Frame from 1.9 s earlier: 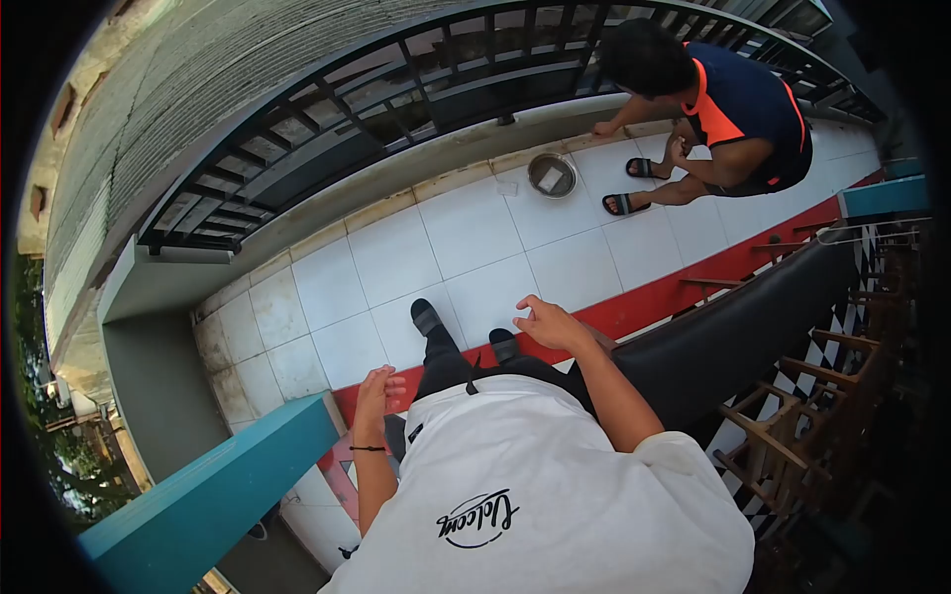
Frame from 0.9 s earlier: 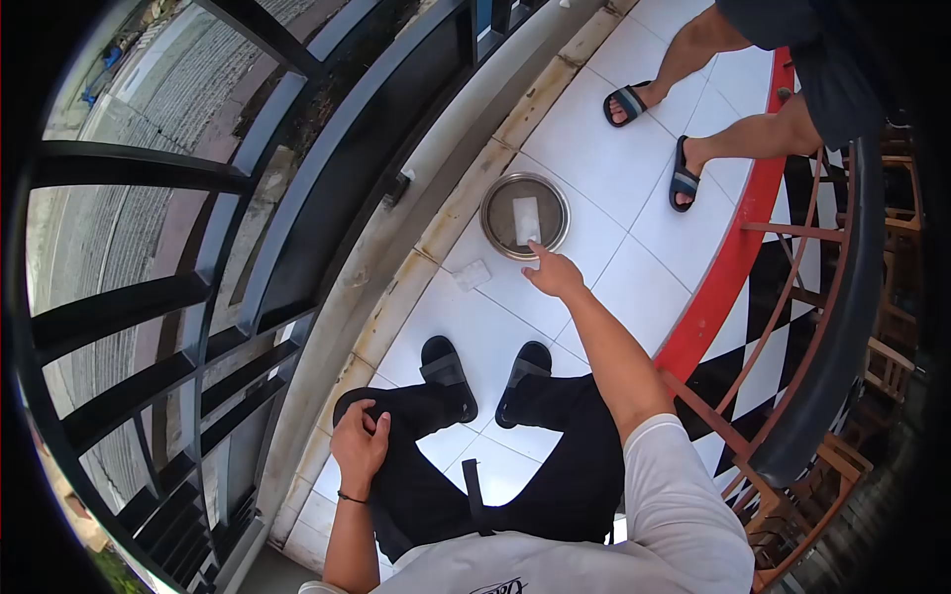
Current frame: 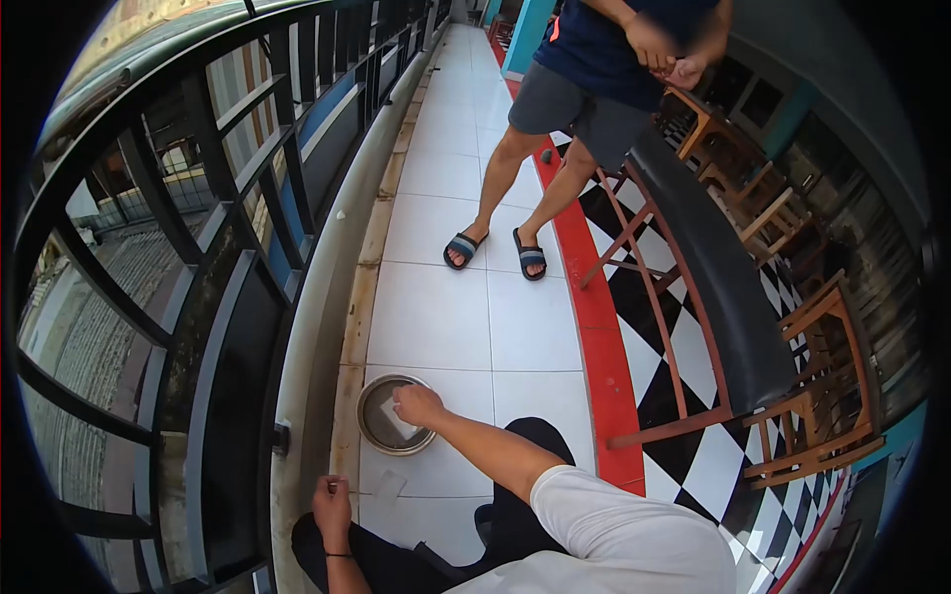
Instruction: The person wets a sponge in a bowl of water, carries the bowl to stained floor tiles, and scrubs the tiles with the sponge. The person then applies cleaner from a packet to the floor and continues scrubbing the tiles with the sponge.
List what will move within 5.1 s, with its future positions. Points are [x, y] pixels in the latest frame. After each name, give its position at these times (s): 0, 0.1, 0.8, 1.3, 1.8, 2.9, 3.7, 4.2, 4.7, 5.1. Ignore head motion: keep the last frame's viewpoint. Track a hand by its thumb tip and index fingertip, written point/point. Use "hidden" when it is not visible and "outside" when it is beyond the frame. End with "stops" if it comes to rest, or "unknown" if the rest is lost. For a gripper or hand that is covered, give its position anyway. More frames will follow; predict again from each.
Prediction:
thick white rectangular sponge: [398, 416] [398, 416] [398, 416] [396, 413] [394, 403] [399, 398] [397, 408] [385, 397] [393, 434] [410, 434]
left hand: [343, 480]/[339, 480] [367, 447]/[368, 453] [369, 419]/[367, 417] [369, 472]/[359, 472] [375, 474]/[364, 469] [369, 472]/[357, 467] [371, 467]/[359, 459] [365, 462]/[352, 456] [360, 395]/[371, 398] [380, 381]/[385, 399]
right hand: [395, 409]/[397, 400] [402, 417]/[405, 408] [398, 413]/[405, 396] [396, 437]/[403, 407] [394, 404]/[384, 397] [399, 365]/[388, 387] [381, 387]/[388, 401] [378, 370]/[367, 389] [373, 402]/[368, 424] [397, 393]/[381, 428]

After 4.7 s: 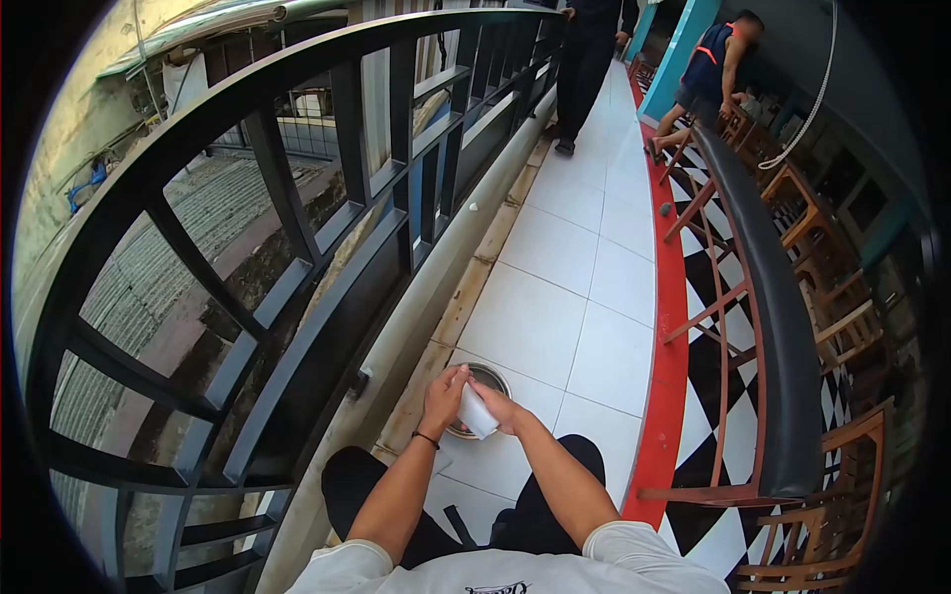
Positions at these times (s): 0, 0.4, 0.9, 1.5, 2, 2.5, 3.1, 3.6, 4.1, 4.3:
thick white rectangular sponge: [475, 411] [493, 415] [490, 394] [485, 392] [474, 387] [440, 390] [438, 399] [438, 392] [445, 386] [446, 386]
left hand: [464, 367]/[468, 373] [486, 361]/[481, 379] [497, 349]/[490, 366] [486, 336]/[484, 360] [464, 347]/[461, 349] [353, 435]/[348, 432] outside/[351, 591] outside [435, 577]/[425, 571] [341, 571]/[320, 575]
right hand: [469, 378]/[454, 396] [498, 375]/[468, 402] [509, 368]/[487, 392] [493, 371]/[478, 392] [501, 352]/[460, 374] [431, 363]/[426, 386] [431, 367]/[432, 384] [436, 362]/[428, 383] [439, 363]/[435, 376] [441, 362]/[438, 373]

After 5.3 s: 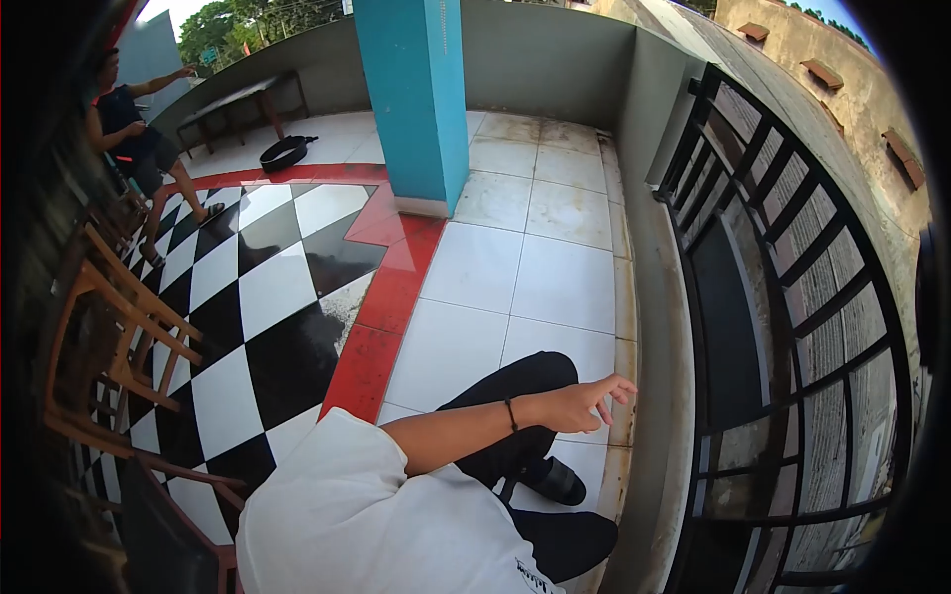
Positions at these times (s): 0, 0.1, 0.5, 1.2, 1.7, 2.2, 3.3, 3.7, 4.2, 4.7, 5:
thick white rectangular sponge: hidden hidden hidden hidden hidden hidden outside outside [684, 509] [584, 281] [548, 300]
left hand: [603, 419]/[629, 393] [580, 411]/[605, 378] [620, 313]/[634, 244] unknown
right hand: [671, 532]/[656, 524] [676, 511]/[661, 505] [682, 480]/[666, 472] [687, 491]/[672, 483] [682, 506]/[667, 498] [663, 517]/[648, 507] outside outside [702, 515]/[699, 507] [579, 286]/[605, 259] [552, 280]/[551, 275]

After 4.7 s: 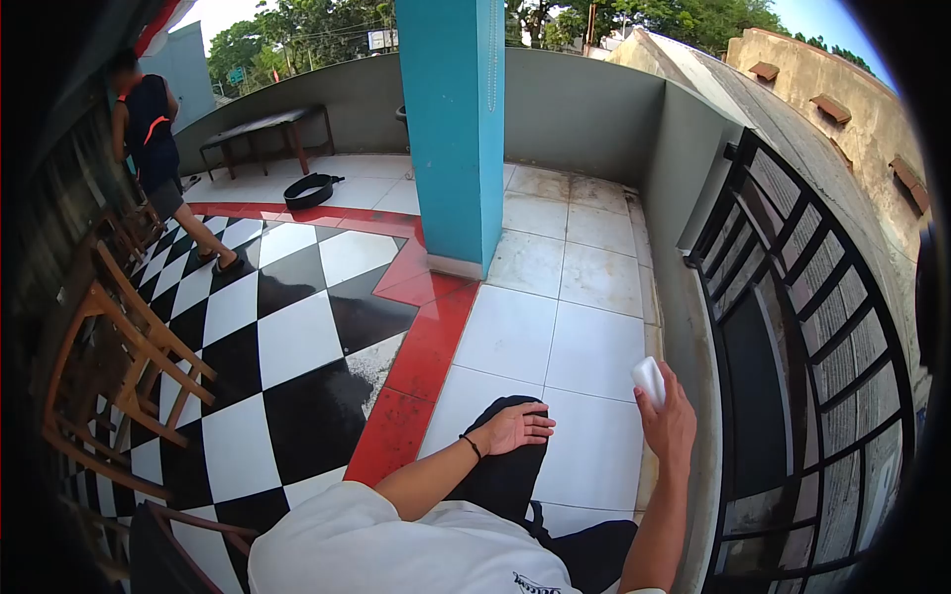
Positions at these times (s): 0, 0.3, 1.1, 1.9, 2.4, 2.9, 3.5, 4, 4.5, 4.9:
thick white rectangular sponge: [649, 383] [611, 399] outside outside outside outside outside outside outside outside
left hand: [532, 404]/[549, 410] [517, 381]/[540, 385] [689, 535]/[682, 548] unknown
right hand: [645, 388]/[669, 361] [618, 381]/[613, 372] outside outside outside outside outside outside outside outside

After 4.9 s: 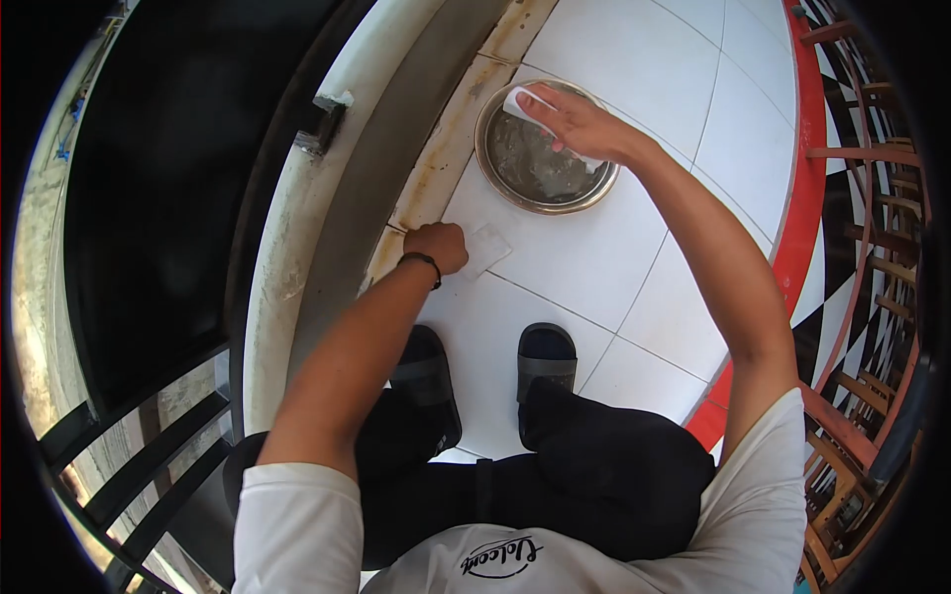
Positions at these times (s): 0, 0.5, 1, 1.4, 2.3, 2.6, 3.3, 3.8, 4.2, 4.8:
thick white rectangular sponge: [528, 105] [571, 141] [556, 154] [553, 155] hidden hidden hidden hidden hidden hidden
thin small whitish pad: [484, 249] [516, 196] [534, 121] [533, 123] hidden hidden hidden hidden hidden hidden
left hand: [462, 258]/[446, 244] [529, 198]/[506, 199] [497, 145]/[474, 144] [499, 165]/[501, 153] unknown
right hand: [519, 96]/[519, 99] [570, 133]/[578, 133] [596, 145]/[637, 147] [595, 164]/[597, 169] unknown

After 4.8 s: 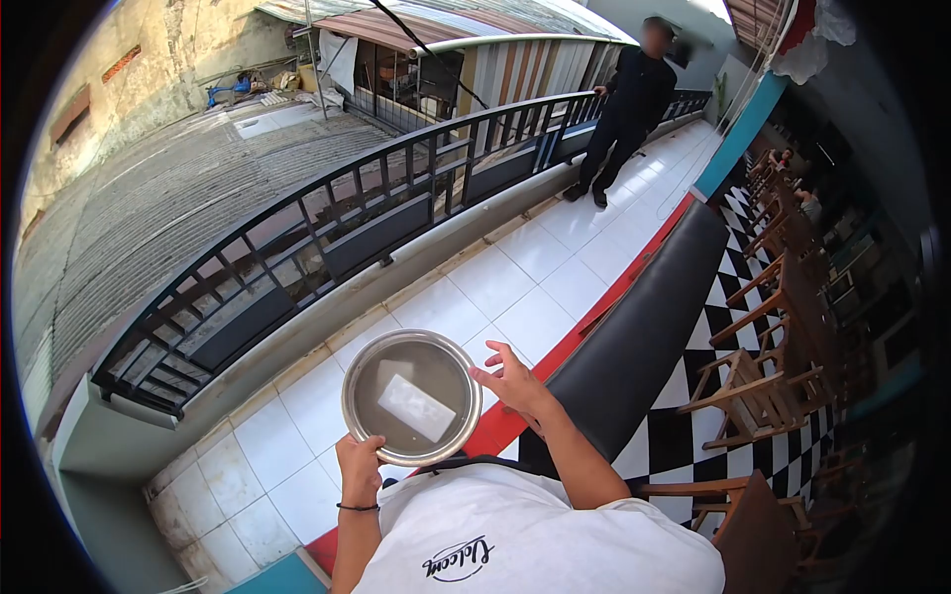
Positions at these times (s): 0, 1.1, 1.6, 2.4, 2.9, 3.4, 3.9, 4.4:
round metal bowl: [412, 396] [288, 428] [226, 401] [119, 395] [83, 452] [87, 496] hidden hidden
thick white rectangular sponge: [416, 407] [286, 439] [226, 410] [118, 401] [84, 455] [87, 496] hidden hidden
thin small whitish pad: [395, 373] [273, 403] [215, 391] [115, 395] [81, 456] [87, 506] hidden hidden
left hand: [381, 438]/[379, 427] [219, 527]/[228, 509] [274, 566]/[269, 562] [128, 514]/[130, 515] [80, 478]/[90, 478] [92, 513]/[95, 514] unknown
right hand: [470, 372]/[487, 349] [323, 415]/[318, 416] [239, 378]/[236, 383] [118, 366]/[121, 371] [82, 419]/[87, 428] [77, 471]/[84, 478] unknown

